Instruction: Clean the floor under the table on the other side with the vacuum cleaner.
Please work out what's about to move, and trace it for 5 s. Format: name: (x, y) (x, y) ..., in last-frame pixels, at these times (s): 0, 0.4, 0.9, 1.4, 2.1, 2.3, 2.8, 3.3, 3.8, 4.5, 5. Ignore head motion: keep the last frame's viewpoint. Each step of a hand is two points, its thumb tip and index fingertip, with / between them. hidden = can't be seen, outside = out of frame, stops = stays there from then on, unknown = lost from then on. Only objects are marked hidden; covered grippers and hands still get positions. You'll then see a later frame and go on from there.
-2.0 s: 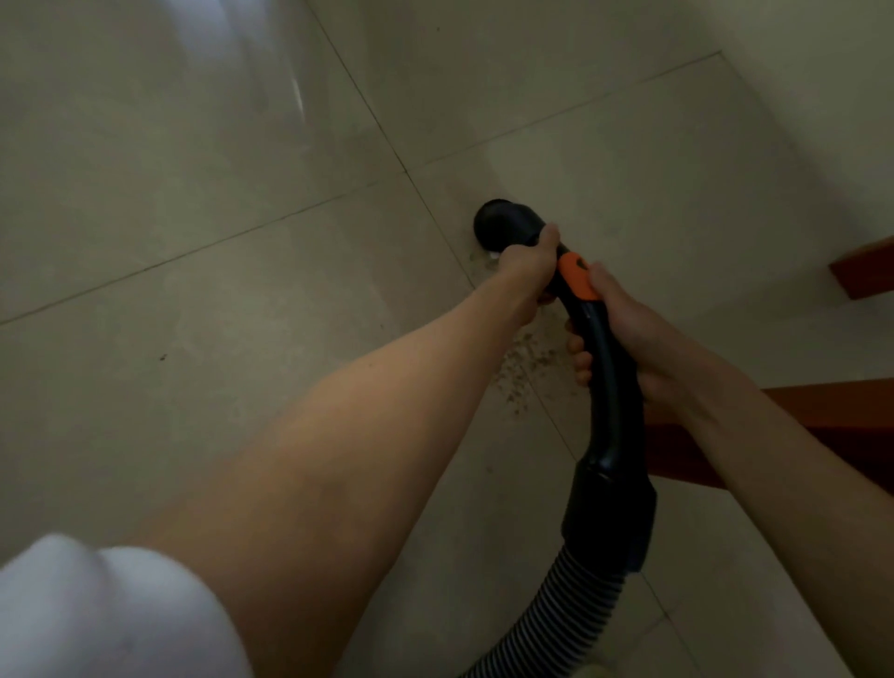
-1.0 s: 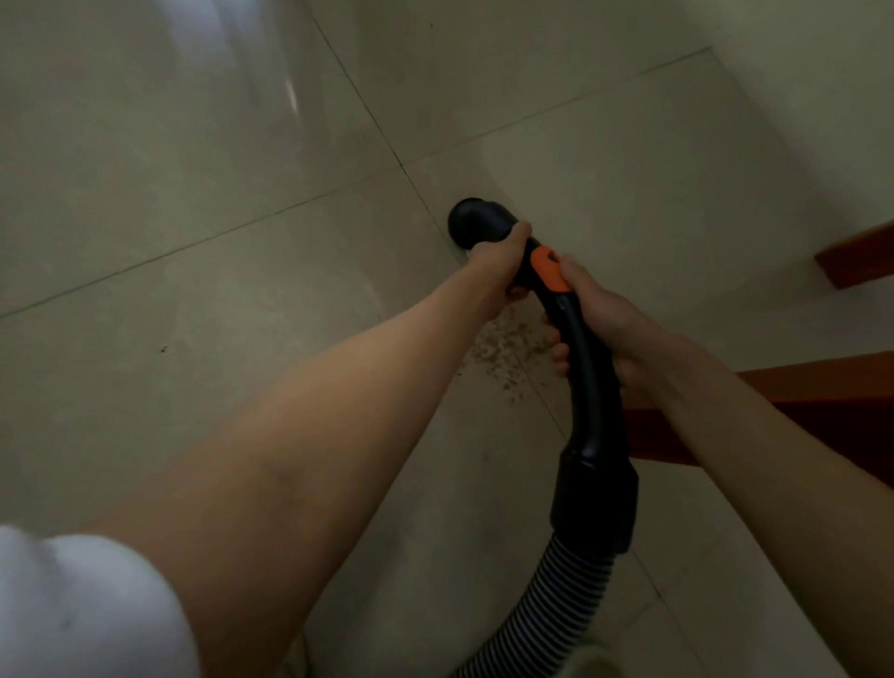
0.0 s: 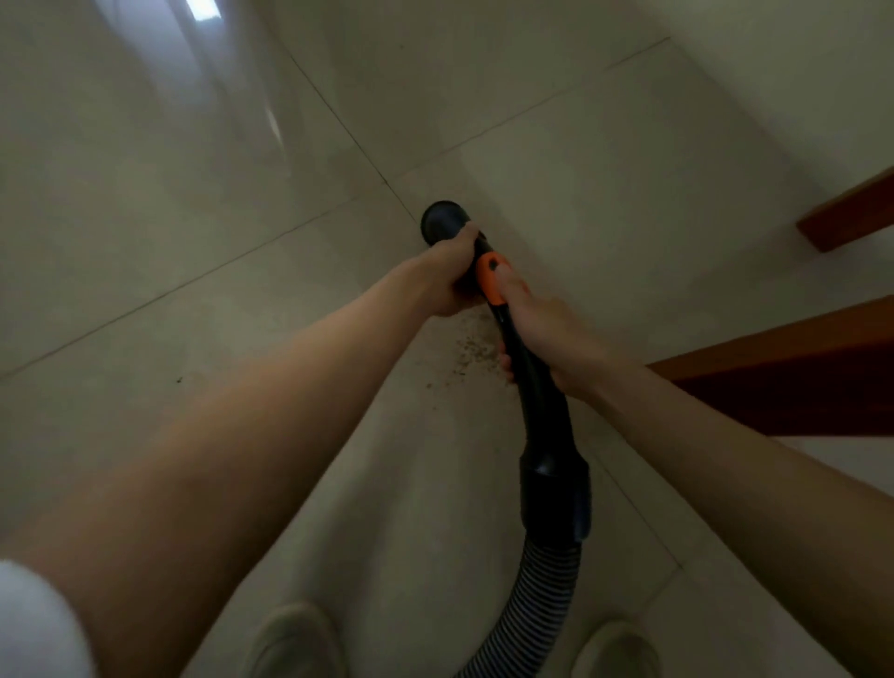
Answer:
black vacuum hose with handle and brush nozzle: (541, 384) (576, 500) (646, 601) (660, 631) (667, 565) (655, 527) (672, 603) (689, 575) (691, 587) stops
left hand: (480, 223)/(491, 261) (494, 306)/(502, 336) (602, 379)/(594, 408) (629, 404)/(618, 443) (649, 376)/(617, 399) (635, 355)/(609, 374) (636, 404)/(617, 415) (592, 368)/(603, 402) (541, 336)/(543, 348) (491, 305)/(495, 316) (509, 307)/(510, 298)
right hand: (494, 264)/(489, 319) (512, 361)/(509, 395) (613, 444)/(597, 483) (643, 470)/(622, 521) (654, 418)/(630, 475) (644, 394)/(620, 448) (649, 446)/(627, 504) (669, 417)/(642, 473) (662, 415)/(637, 473) (644, 416)/(622, 473) (649, 417)/(628, 474)

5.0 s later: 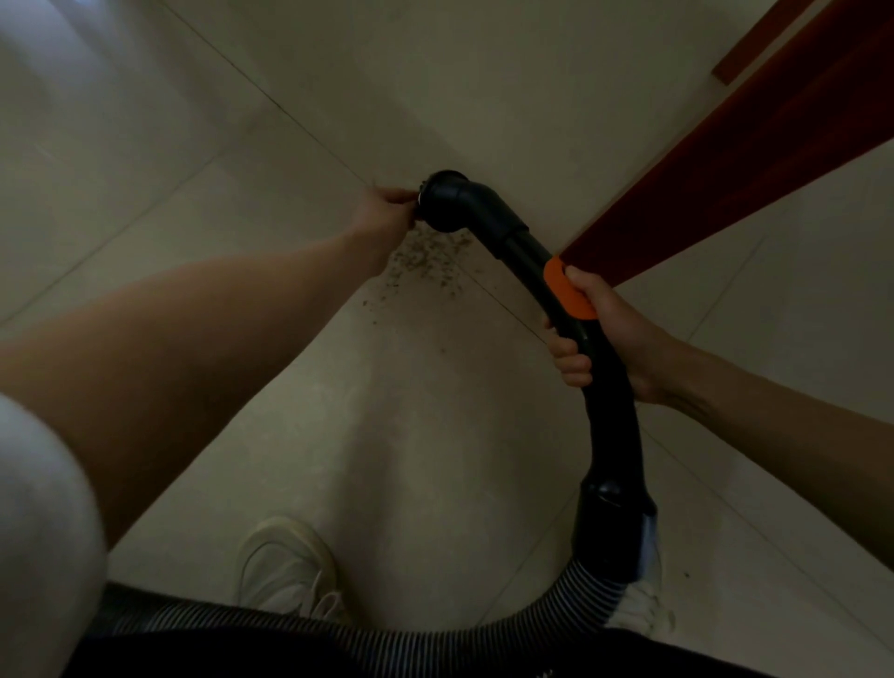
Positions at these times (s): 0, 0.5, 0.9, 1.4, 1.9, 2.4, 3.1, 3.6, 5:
black vacuum hose with handle and brush nozzle: (612, 410) (618, 412) (623, 426) (599, 386) (576, 384) (581, 394) (538, 341) (501, 319) (557, 475)
left hand: (423, 203)/(425, 196) (453, 264)/(470, 284) (552, 271)/(548, 309) (544, 240)/(540, 276) (506, 232)/(516, 264) (499, 242)/(508, 274) (454, 204)/(457, 231) (416, 182)/(423, 210) (453, 316)/(461, 352)
right hand: (556, 267)/(546, 325) (567, 277)/(558, 335) (569, 292)/(563, 350) (553, 260)/(540, 317) (525, 258)/(519, 321) (517, 263)/(518, 328) (465, 216)/(472, 281) (426, 196)/(429, 258) (477, 346)/(478, 408)

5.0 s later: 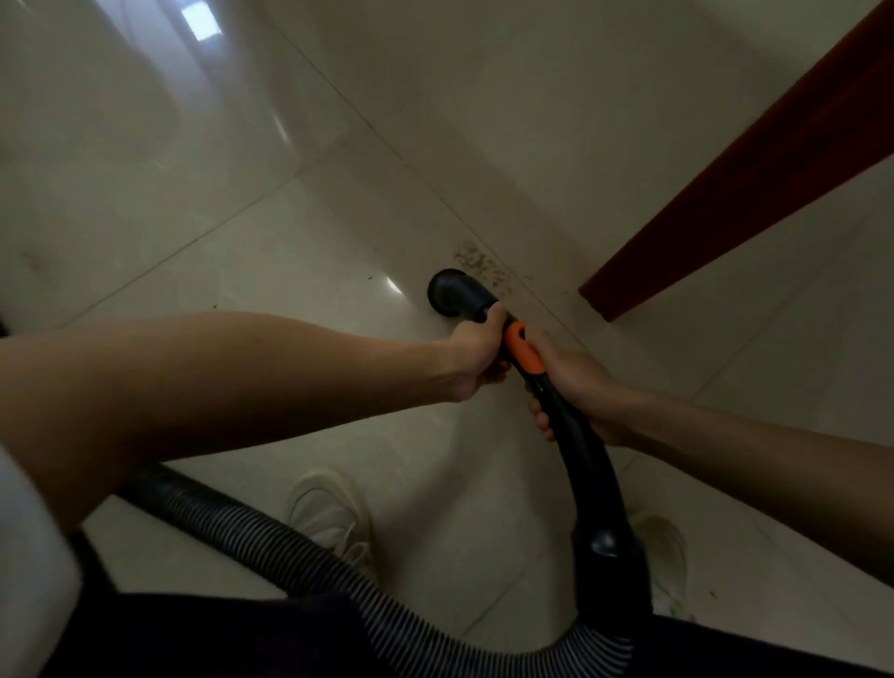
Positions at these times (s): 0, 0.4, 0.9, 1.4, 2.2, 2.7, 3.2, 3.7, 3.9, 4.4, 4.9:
black vacuum hose with handle and brush nozzle: (585, 454) (593, 432) (599, 398) (582, 366) (545, 346) (529, 410) (595, 492) (617, 453) (612, 431) (667, 507) (668, 522)
left hand: (502, 307)/(506, 338) (522, 284)/(526, 317) (540, 265)/(536, 287) (519, 241)/(516, 261) (456, 239)/(461, 257) (414, 300)/(425, 316) (511, 340)/(516, 363) (548, 302)/(549, 324) (546, 285)/(552, 307) (624, 341)/(630, 367) (635, 354)/(641, 379)
right hand: (522, 327)/(518, 383) (536, 303)/(533, 362) (549, 284)/(537, 338) (528, 255)/(512, 314) (460, 251)/(467, 306) (429, 307)/(448, 369) (528, 360)/(525, 421) (561, 320)/(546, 378) (561, 300)/(547, 360) (642, 367)/(611, 423) (647, 379)/(614, 433)

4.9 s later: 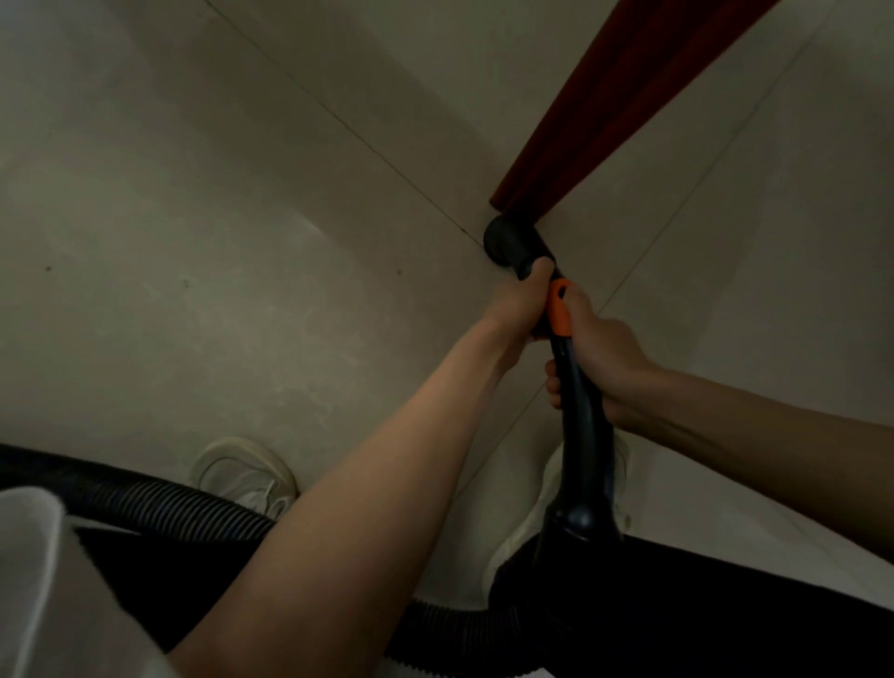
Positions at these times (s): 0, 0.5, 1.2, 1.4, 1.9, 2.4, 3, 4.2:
black vacuum hose with handle and brush nozzle: (585, 424) (568, 445) (546, 368) (550, 382) (470, 250) (340, 200) (290, 250) (418, 287)
left hand: (548, 262)/(556, 288) (501, 281)/(510, 306) (493, 212)/(502, 239) (497, 225)/(502, 251) (457, 108)/(454, 136) (433, 21)/(416, 73) (437, 154)/(405, 182) (396, 125)/(401, 154)
right hand: (559, 288)/(531, 348) (513, 303)/(510, 374) (504, 229)/(490, 296) (508, 242)/(495, 307) (448, 102)/(429, 164) (403, 58)/(351, 106) (395, 160)/(328, 176) (394, 128)/(366, 198)

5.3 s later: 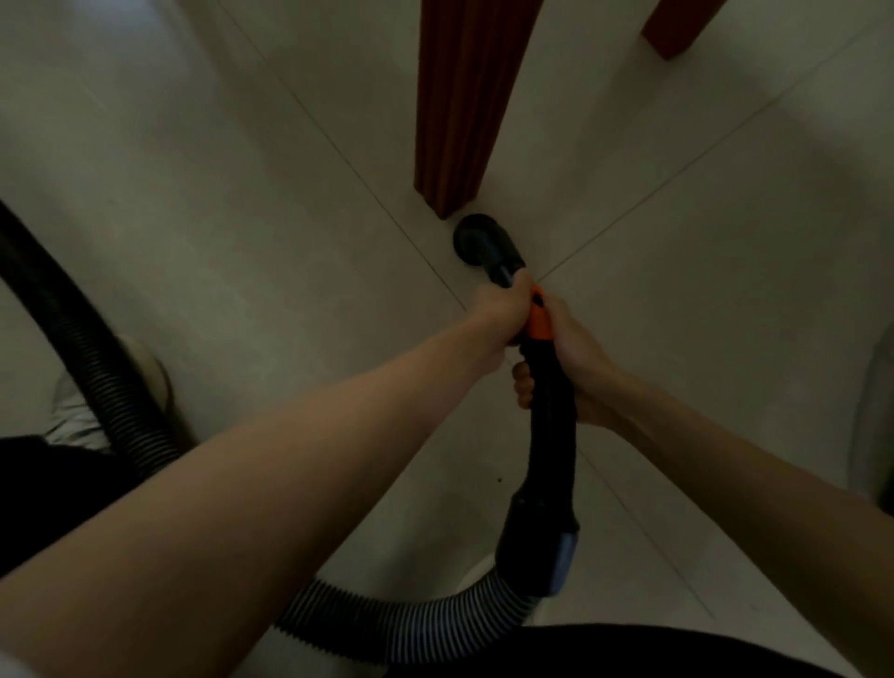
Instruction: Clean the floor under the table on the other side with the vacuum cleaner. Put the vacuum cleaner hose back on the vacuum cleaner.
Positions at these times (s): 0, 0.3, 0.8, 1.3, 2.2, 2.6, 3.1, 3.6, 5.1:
black vacuum hose with handle and brush nozzle: (553, 424) (552, 381) (508, 426) (413, 458) (132, 331) hidden hidden hidden hidden
left hand: (525, 272)/(520, 295) (542, 241)/(528, 264) (486, 277)/(484, 296) (382, 302)/(388, 329) (23, 193)/(56, 202) unknown
right hand: (530, 286)/(505, 348) (542, 256)/(519, 312) (492, 292)/(474, 357) (366, 307)/(341, 390) outside unknown

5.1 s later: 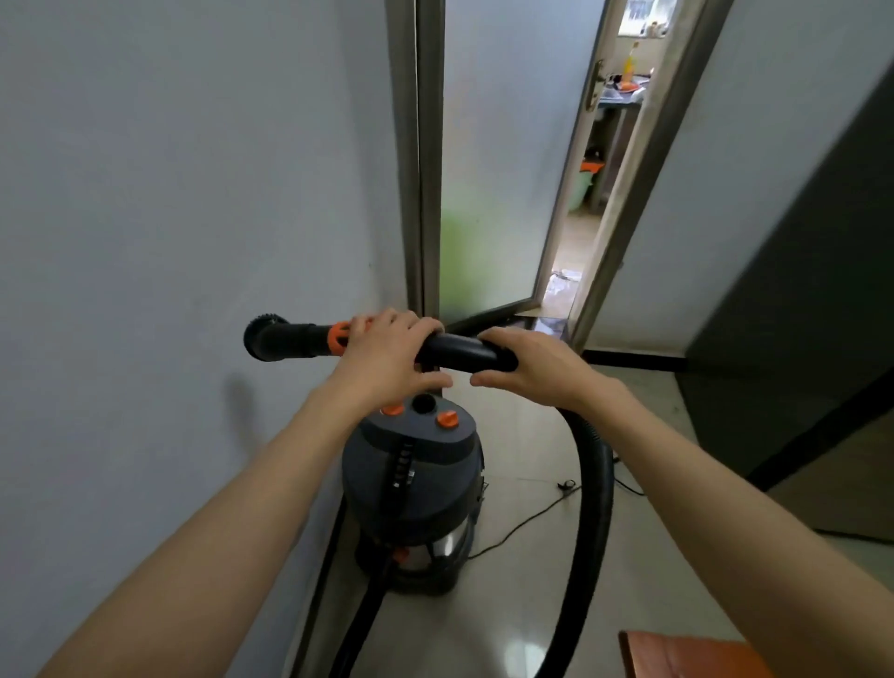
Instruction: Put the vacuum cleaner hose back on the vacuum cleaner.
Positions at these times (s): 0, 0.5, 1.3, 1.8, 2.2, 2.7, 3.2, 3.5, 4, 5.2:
black vacuum hose with handle and brush nozzle: (468, 354) (454, 339) (482, 386) (473, 381) (458, 386) (449, 394) (432, 412) (444, 438) (462, 423) (385, 567)
left hand: (455, 366)/(445, 318) (448, 341)/(447, 322) (456, 404)/(438, 406) (436, 397)/(421, 407) (394, 398)/(383, 402) (387, 391)/(383, 407) (423, 416)/(431, 390) (434, 446)/(433, 424) (428, 455)/(424, 436) (356, 593)/(356, 557)
right hand: (469, 375)/(472, 340) (451, 343)/(457, 333) (484, 387)/(489, 384) (473, 384)/(480, 382) (458, 390)/(466, 389) (449, 402)/(459, 399) (433, 414)/(444, 403) (455, 426)/(465, 417) (532, 434)/(549, 403) (407, 581)/(428, 560)

